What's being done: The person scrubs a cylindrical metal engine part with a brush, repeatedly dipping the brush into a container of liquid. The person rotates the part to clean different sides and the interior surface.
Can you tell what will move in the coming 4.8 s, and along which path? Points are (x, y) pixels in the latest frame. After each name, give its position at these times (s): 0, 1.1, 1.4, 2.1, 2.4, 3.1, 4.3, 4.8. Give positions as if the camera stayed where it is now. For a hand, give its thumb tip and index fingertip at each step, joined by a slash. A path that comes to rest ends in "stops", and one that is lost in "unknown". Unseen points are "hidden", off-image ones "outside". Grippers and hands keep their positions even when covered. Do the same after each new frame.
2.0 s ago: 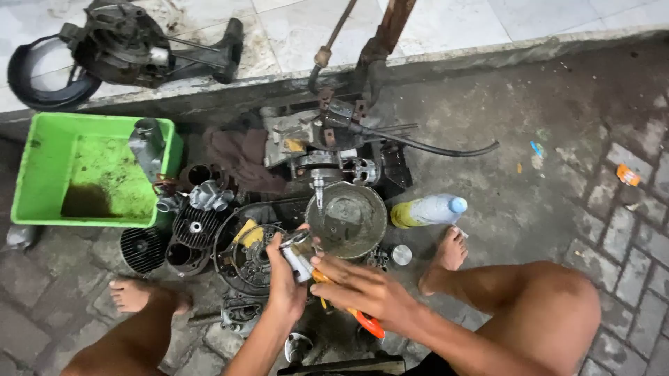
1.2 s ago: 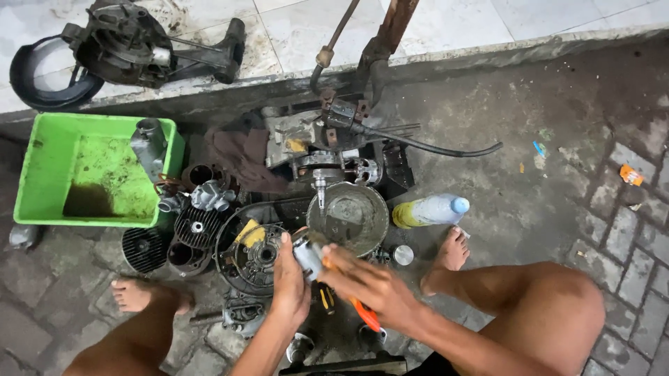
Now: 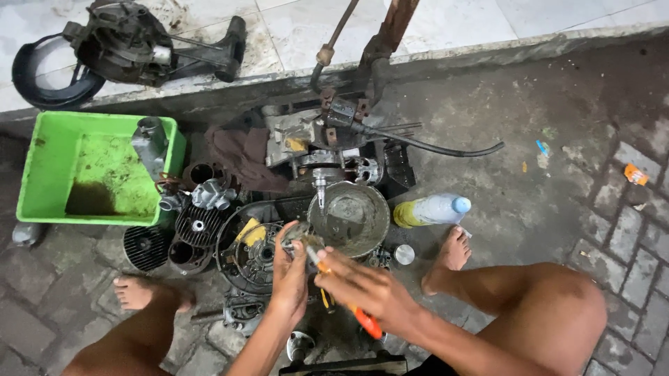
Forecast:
silver metal piston: (307, 249) (309, 251) (310, 253) (313, 257) (308, 261) (319, 263) (313, 249) (312, 239)
yellow paintbrush with orange tip: (341, 290) (341, 284) (346, 274) (352, 261) (367, 242) (371, 241) (352, 255) (342, 260)
left hand: (299, 244)/(299, 224) (292, 242)/(298, 227) (296, 244)/(303, 232) (294, 241)/(305, 226) (283, 238)/(307, 225) (296, 250)/(312, 229) (294, 228)/(317, 233) (289, 224)/(314, 227)
right hand: (337, 285)/(320, 278) (351, 274)/(319, 270) (343, 275)/(325, 263) (342, 270)/(335, 250) (368, 241)/(355, 236) (369, 230)/(357, 227) (369, 263)/(348, 249) (355, 263)/(337, 249)

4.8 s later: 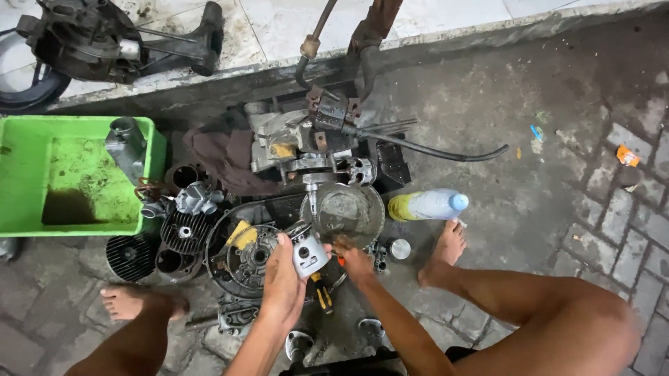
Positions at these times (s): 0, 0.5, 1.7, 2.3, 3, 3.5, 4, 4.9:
silver metal piston: (307, 250) (302, 255) (308, 251) (311, 268) (310, 267) (306, 266) (309, 270) (306, 265)
yellow paintbrush with orange tip: (339, 258) (363, 232) (348, 262) (349, 261) (358, 252) (357, 259) (365, 253) (362, 255)
right hand: (352, 261)/(333, 247) (355, 233)/(354, 229) (345, 264)/(334, 255) (342, 267)/(335, 253) (353, 249)/(343, 243) (359, 262)/(347, 250) (364, 252)/(352, 245) (362, 252)/(351, 242)

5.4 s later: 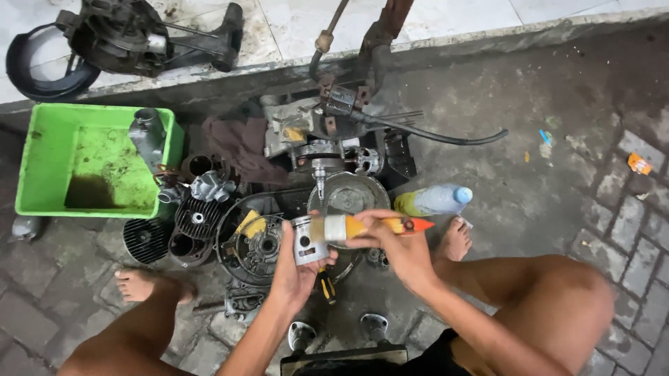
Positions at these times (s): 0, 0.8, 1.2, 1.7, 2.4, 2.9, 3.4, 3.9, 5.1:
silver metal piston: (308, 241) (316, 236) (310, 245) (318, 247) (316, 255) (312, 242) (322, 243) (314, 250) (315, 245)
yellow paintbrush with orange tip: (368, 227) (373, 214) (365, 225) (371, 216) (366, 229) (356, 244) (359, 241) (359, 239) (365, 234)
left hand: (286, 222)/(320, 213) (323, 244)/(306, 215) (326, 251)/(308, 224) (315, 240)/(311, 218) (301, 232)/(323, 228) (284, 224)/(326, 219) (298, 226)/(321, 214) (291, 226)/(324, 238) (297, 229)/(322, 234)
right hand: (364, 221)/(355, 218) (376, 207)/(364, 207) (366, 216)/(355, 218) (378, 208)/(363, 205) (370, 222)/(357, 220) (354, 235)/(343, 235) (364, 238)/(347, 235) (360, 231)/(346, 230) (362, 227)/(352, 229)

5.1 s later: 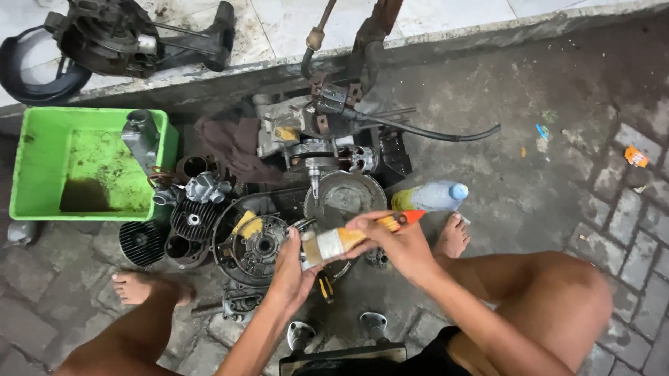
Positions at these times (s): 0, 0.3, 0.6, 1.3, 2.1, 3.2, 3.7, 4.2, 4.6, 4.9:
left hand: (292, 230)/(318, 234) (283, 227)/(315, 229) (284, 222)/(313, 211) (288, 223)/(321, 226) (294, 225)/(321, 219) (279, 220)/(312, 215) (290, 219)/(321, 221) (293, 222)/(319, 223) (284, 225)/(316, 228) (285, 222)/(318, 227)
right hand: (357, 227)/(346, 229) (363, 226)/(351, 225) (364, 216)/(351, 217) (365, 217)/(356, 219) (368, 221)/(357, 223) stops

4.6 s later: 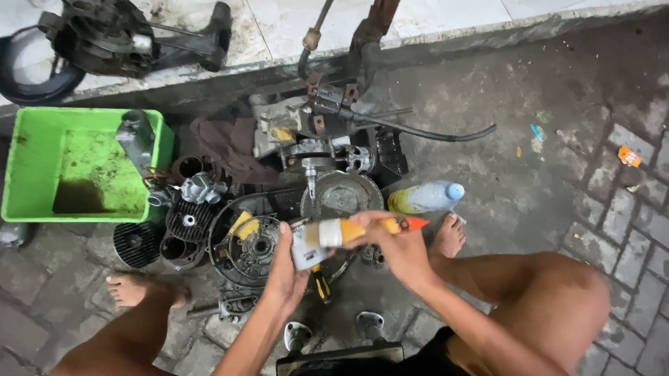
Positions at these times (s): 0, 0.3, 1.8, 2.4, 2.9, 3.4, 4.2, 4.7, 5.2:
yellow paintbrush with orange tip: (361, 230) (360, 233) (356, 240) (357, 234) (359, 236) (360, 233) (354, 248) (356, 241) (362, 232)
left hand: (282, 226)/(315, 229) (283, 223)/(316, 227) (281, 224)/(319, 225) (284, 223)/(327, 234) (283, 221)/(324, 228) (288, 222)/(329, 233) (289, 224)/(323, 231) stops
right hand: (360, 227)/(349, 224) (365, 228)/(353, 225) (356, 232)/(345, 231) (357, 223)/(346, 224) (358, 226)/(347, 226) (360, 222)/(347, 223) (356, 240)/(342, 240) (360, 236)/(344, 240) (363, 223)/(349, 221)

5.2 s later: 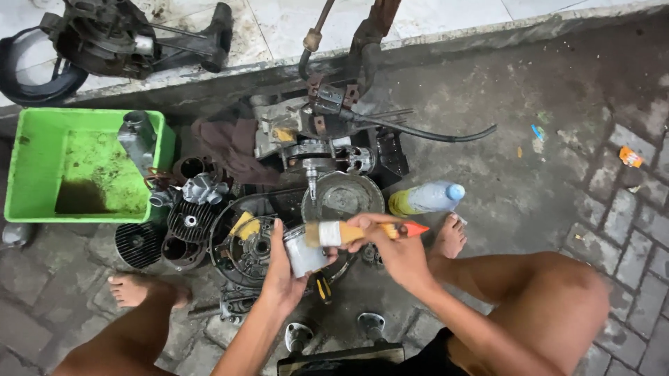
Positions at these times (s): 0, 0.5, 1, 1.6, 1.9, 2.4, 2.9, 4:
silver metal piston: (304, 251) (298, 253) (302, 247) (306, 253) (311, 256) (305, 259) (305, 260) (321, 253)
yellow paintbrush with orange tip: (362, 232) (356, 237) (359, 240) (356, 247) (351, 256) (353, 250) (356, 250) (363, 237)
left hand: (277, 221)/(322, 230) (273, 221)/(315, 232) (274, 222)/(319, 229) (274, 223)/(321, 231) (278, 225)/(323, 233) (287, 225)/(303, 228) (280, 224)/(317, 236) (289, 230)/(325, 228)
right hand: (363, 223)/(349, 221) (359, 228)/(347, 226) (360, 227)/(348, 231) (357, 240)/(343, 245) (350, 247)/(337, 248) (350, 240)/(340, 244) (353, 239)/(342, 244) (363, 231)/(351, 230)

